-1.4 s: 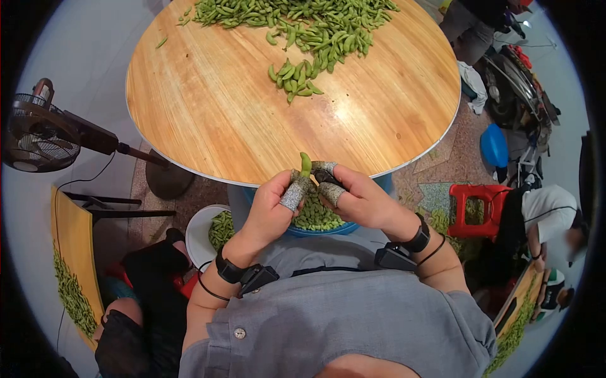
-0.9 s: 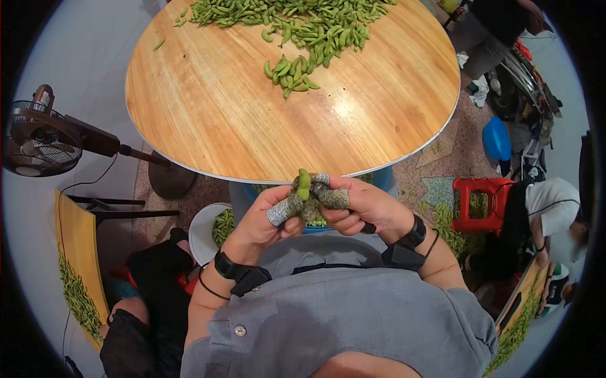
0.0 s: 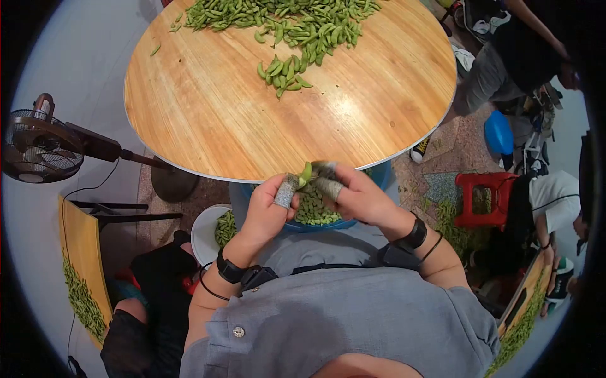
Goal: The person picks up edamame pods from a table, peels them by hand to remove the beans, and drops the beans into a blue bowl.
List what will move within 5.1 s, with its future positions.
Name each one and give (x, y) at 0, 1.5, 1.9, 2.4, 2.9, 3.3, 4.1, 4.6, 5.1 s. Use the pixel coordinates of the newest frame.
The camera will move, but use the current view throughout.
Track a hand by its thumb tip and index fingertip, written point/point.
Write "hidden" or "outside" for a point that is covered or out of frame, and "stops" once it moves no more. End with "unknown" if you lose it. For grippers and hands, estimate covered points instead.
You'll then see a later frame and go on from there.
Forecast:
small black knife: (322, 174) (330, 176) (343, 187) (345, 193) (345, 193) (344, 191) (336, 193) (342, 194) (307, 92)
green edamame pod: (305, 175) (310, 200) (318, 202) (319, 198) (314, 198) (311, 197) (312, 193) (309, 196) (223, 215)
left hand: (292, 183)/(300, 190) (305, 199)/(316, 191) (314, 205)/(320, 204) (315, 206)/(322, 195) (315, 204)/(322, 204) (314, 201)/(321, 198) (315, 199)/(320, 186) (310, 203)/(316, 197) (229, 215)/(230, 206)
right hand: (323, 186)/(309, 175) (322, 192)/(315, 188) (330, 200)/(321, 188) (333, 204)/(329, 192) (333, 202)/(327, 192) (331, 202)/(327, 194) (336, 201)/(336, 195) (336, 204)/(332, 196) (303, 108)/(311, 104)

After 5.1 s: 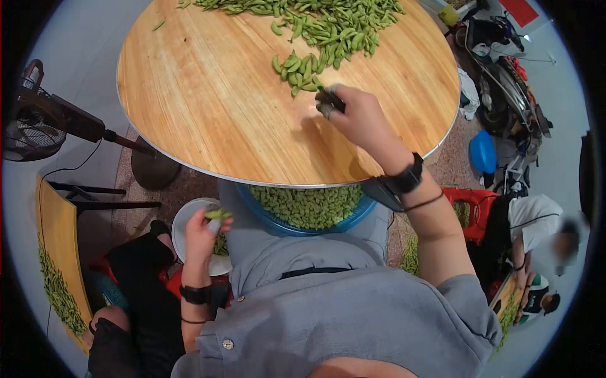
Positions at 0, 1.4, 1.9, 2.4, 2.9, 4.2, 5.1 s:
small black knife: (330, 97) (351, 177) (358, 181) (361, 182) (344, 198) (351, 158) (348, 181)
green edamame pod: (309, 88) (322, 173) (333, 179) (332, 178) (319, 196) hidden hidden
green edamame pod: (318, 82) (318, 82) (318, 82) (318, 82) (318, 82) (307, 163) (309, 179)
left hand: (225, 215)/(226, 205) (326, 183)/(333, 182) (334, 181)/(338, 187) (335, 194)/(336, 184) (315, 213)/(318, 204) (319, 172)/(326, 172) (320, 182)/(324, 184)
right hand: (324, 113)/(332, 109) (363, 198)/(341, 170) (363, 195)/(341, 177) (365, 196)/(349, 175) (346, 210)/(350, 197) (349, 173)/(336, 156) (356, 192)/(331, 174)

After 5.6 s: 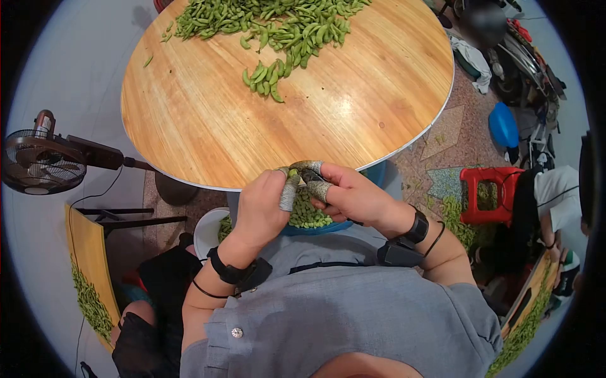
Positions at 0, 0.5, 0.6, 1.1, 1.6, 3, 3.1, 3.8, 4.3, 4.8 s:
small black knife: (311, 176) (317, 182) (312, 183) (289, 107) (301, 157) (308, 173) (314, 176) (316, 194) (315, 202) (303, 206)
green edamame pod: (294, 175) (299, 189) (297, 191) hidden hidden hidden hidden hidden hidden hidden
green edamame pod: (276, 94) (276, 94) (276, 94) (276, 94) (275, 151) (290, 171) (294, 177) (293, 195) (292, 202) (294, 217)
left hand: (286, 187)/(285, 183) (290, 204)/(301, 200) (284, 209)/(297, 204) (213, 253)/(208, 242) (267, 172)/(277, 158) (290, 186)/(288, 181) (292, 192)/(297, 191) (282, 215)/(295, 213) (277, 224)/(296, 211) (285, 226)/(302, 214)
right hand: (318, 191)/(298, 183) (314, 197)/(313, 178) (315, 199)/(315, 181) (287, 118)/(295, 111) (289, 171)/(290, 150) (319, 189)/(293, 173) (321, 192)/(298, 176) (320, 204)/(315, 188) (318, 213)/(317, 196) (304, 219)/(308, 203)

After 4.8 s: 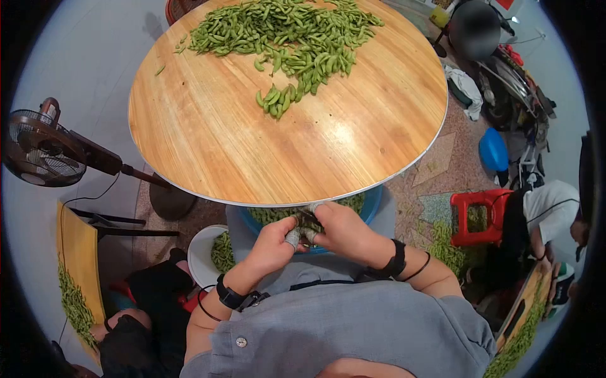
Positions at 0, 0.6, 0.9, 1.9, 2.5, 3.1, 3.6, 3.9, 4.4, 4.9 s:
small black knife: (311, 222) (302, 222) (303, 222) (313, 96) (306, 195) (307, 195) (314, 196) (318, 201) (340, 209) (324, 214)
green edamame pod: hidden hidden hidden hidden (283, 170) (291, 190) (298, 195) (302, 201) (317, 217) (306, 229)
left hand: (293, 240)/(309, 230) (282, 242)/(297, 233) (288, 237)/(296, 230) (205, 258)/(201, 244) (287, 179)/(304, 174) (286, 202)/(294, 199) (288, 201)/(295, 208) (302, 209)/(293, 203) (314, 233)/(318, 232) (297, 248)/(305, 245)
right hand: (312, 234)/(316, 219) (304, 236)/(309, 221) (304, 237)/(309, 226) (306, 105)/(318, 101) (299, 198)/(301, 178) (317, 210)/(301, 189) (318, 206)/(297, 192) (328, 217)/(306, 200) (335, 219)/(328, 204) (330, 229)/(334, 219)

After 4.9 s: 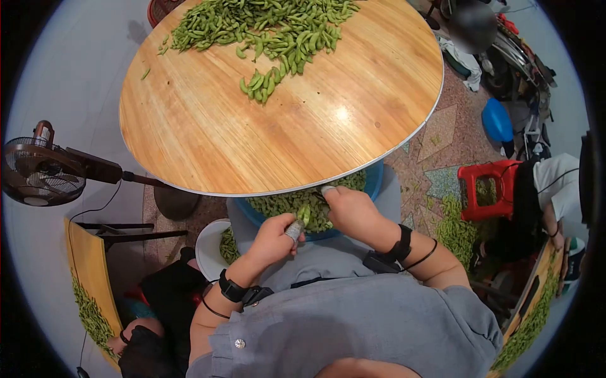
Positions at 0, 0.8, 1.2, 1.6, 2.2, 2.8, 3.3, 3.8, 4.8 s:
small black knife: (321, 198) (313, 206) (262, 75) (289, 99) (309, 179) (309, 184) (309, 196) (321, 201) (285, 162)
green edamame pod: (304, 215) (255, 215) hidden hidden hidden hidden hidden hidden hidden
green edamame pod: hidden hidden hidden (287, 111) (288, 174) (295, 182) (295, 196) (299, 201) (213, 237)
left hand: (296, 236)/(304, 232) (251, 229)/(249, 226) (224, 249)/(217, 249) (264, 207)/(264, 197) (285, 197)/(292, 186) (290, 203)/(288, 195) (292, 206)/(290, 199) (291, 222)/(299, 216) (222, 258)/(218, 246)
right hand: (328, 213)/(332, 202) (313, 215)/(316, 203) (269, 82)/(272, 80) (289, 111)/(297, 101) (312, 194)/(296, 175) (311, 195)/(292, 179) (312, 207)/(295, 200) (316, 213)/(315, 199) (283, 171)/(285, 161)

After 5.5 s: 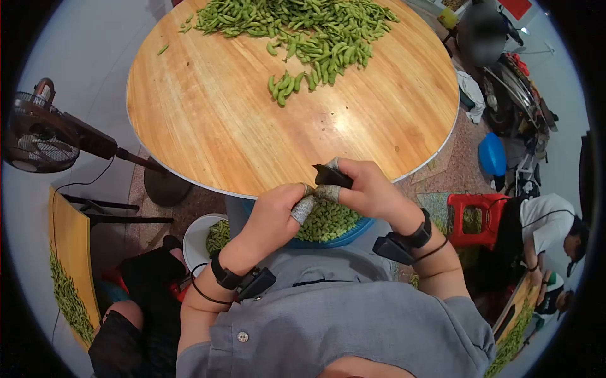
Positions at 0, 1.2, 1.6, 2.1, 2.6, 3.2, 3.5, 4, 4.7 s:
small black knife: (330, 176) (334, 204) (340, 206) (342, 215) (329, 190) (294, 111) (327, 117) (313, 107) (333, 187)
green edamame pod: (313, 192) (316, 202) (317, 200) (319, 223) (246, 229) hidden hidden hidden hidden
green edamame pod: hidden hidden hidden hidden hidden hidden (313, 120) (310, 128) (316, 177)
green edamame pod: hidden hidden hidden hidden hidden hidden (317, 124) (329, 120) (347, 114)
small bunch of green edamame pods: (282, 89) (282, 89) (282, 89) (282, 89) (282, 89) (277, 112) stops
left hand: (305, 196)/(304, 182) (312, 209)/(317, 212) (316, 214)/(315, 208) (317, 229)/(320, 231) (242, 237)/(241, 235) (230, 236)/(225, 234) (267, 222)/(266, 213) (289, 215)/(294, 206) (314, 194)/(320, 187)
right hand: (323, 189)/(326, 180) (342, 218)/(319, 199) (346, 221)/(327, 210) (336, 226)/(332, 216) (324, 200)/(326, 191) (296, 118)/(296, 108) (324, 129)/(325, 119) (310, 117)/(320, 112) (341, 204)/(324, 186)

